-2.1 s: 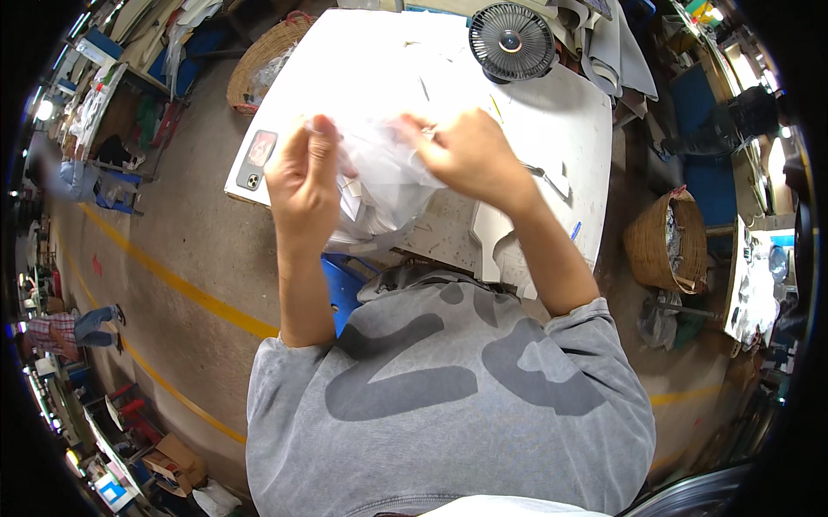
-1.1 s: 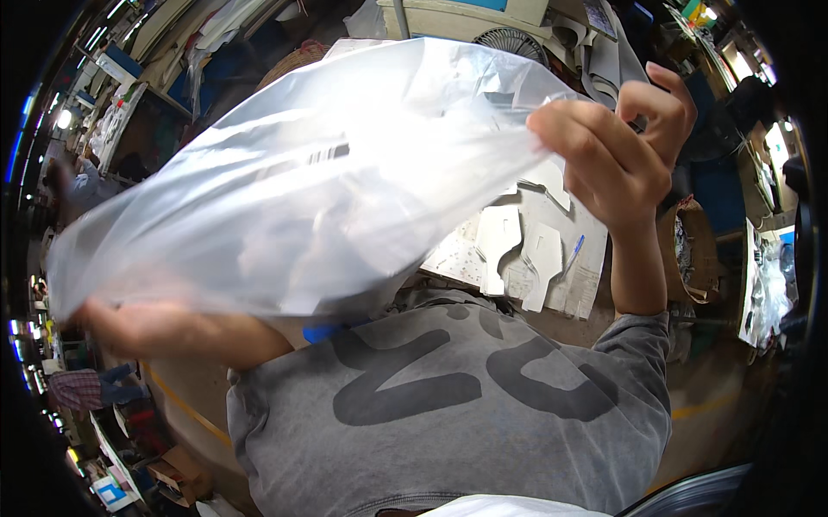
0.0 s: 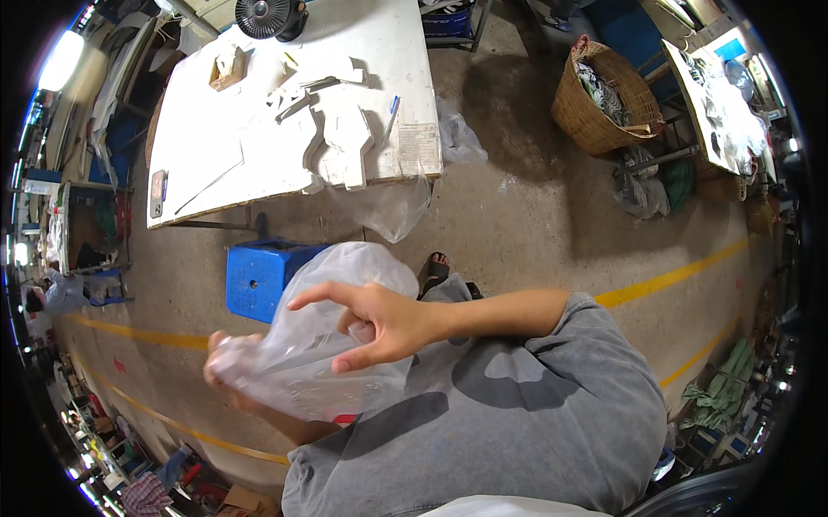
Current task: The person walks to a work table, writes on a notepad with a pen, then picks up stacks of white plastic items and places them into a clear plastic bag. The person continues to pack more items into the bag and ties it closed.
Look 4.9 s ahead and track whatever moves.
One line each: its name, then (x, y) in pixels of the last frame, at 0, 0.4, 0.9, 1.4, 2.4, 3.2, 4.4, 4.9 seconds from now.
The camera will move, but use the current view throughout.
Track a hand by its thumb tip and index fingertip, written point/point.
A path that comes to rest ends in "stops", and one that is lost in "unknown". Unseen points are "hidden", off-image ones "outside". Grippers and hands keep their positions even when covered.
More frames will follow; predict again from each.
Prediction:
clear plastic bag of white pieces: (323, 339) (406, 273) (456, 232) (482, 195) (465, 139) (461, 170) stops
blue ballpoint pen: (391, 120) (391, 120) (393, 107) (401, 116) (411, 109) hidden (230, 292) (259, 358)
white notepad with rubber band: (207, 173) (207, 173) (207, 173) (207, 173) (207, 173) (207, 173) (239, 270) (261, 342)
left hand: (239, 343)/(212, 345) (392, 286)/(389, 290) (396, 132)/(390, 106) (401, 132)/(396, 106) (412, 133)/(404, 107) (253, 159)/(243, 144) (256, 287)/(226, 278) (274, 353)/(257, 347)
right hand: (340, 372)/(302, 306) (410, 294)/(420, 302) (463, 242)/(471, 255) (467, 203)/(472, 211) (474, 159)/(474, 154) (488, 189)/(485, 194) unknown

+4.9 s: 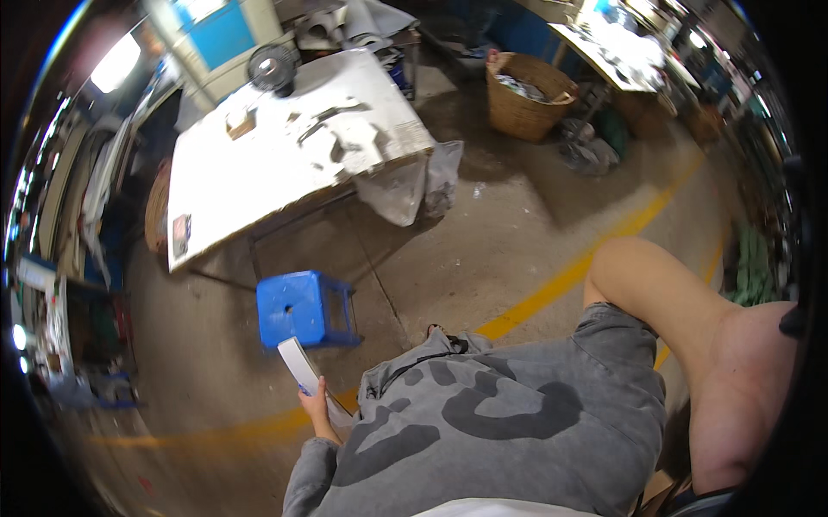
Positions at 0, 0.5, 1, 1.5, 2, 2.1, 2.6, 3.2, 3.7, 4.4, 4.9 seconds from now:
blue ballpoint pen: (305, 390) (330, 497) (232, 422) (161, 330) (134, 243) (134, 224) (145, 154) (146, 44) (154, 13) (156, 1) (156, 1)
white notepad with rubber band: (305, 374) (313, 484) (228, 407) (165, 317) (135, 244) (139, 224) (143, 145) (152, 28) outside outside outside
left hand: (323, 377)/(301, 382) (328, 480)/(334, 485) (262, 436)/(269, 438) (174, 333)/(164, 322) (142, 260)/(134, 228) (144, 238)/(133, 211) (146, 149)/(148, 152) (142, 37)/(146, 33) (149, 5)/(155, 1) outside outside

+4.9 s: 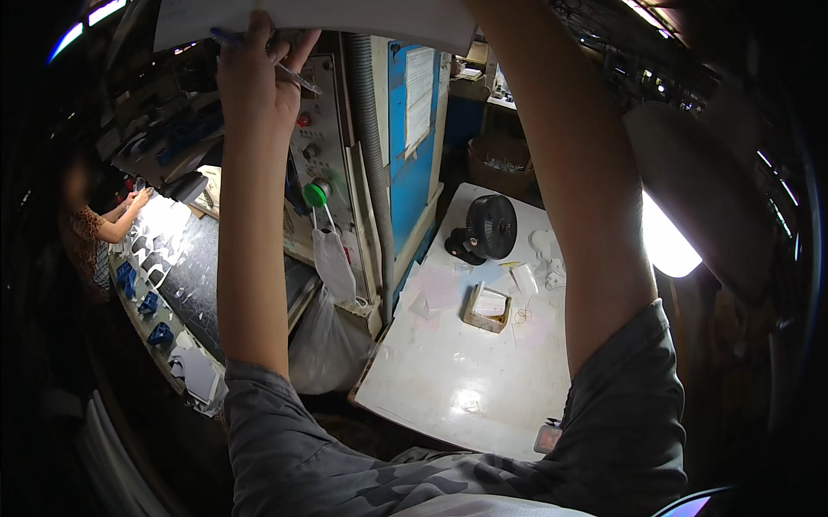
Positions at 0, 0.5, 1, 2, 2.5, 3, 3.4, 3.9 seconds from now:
blue ballpoint pen: (269, 63) (208, 183) (482, 484) (628, 432) (644, 377) (652, 330) (624, 276) (604, 214)
left hand: (260, 13)/(262, 14) (239, 153)/(245, 126) (477, 498)/(479, 490) (629, 437)/(624, 436) (652, 386)/(646, 386) (659, 335)/(651, 337) (631, 281)/(622, 283) (611, 215)/(603, 220)
right hand: outside (398, 243)/(391, 207) outside (644, 496)/(637, 493) (683, 418)/(679, 417) (688, 340)/(685, 343) (665, 284)/(662, 286) (638, 228)/(635, 230)

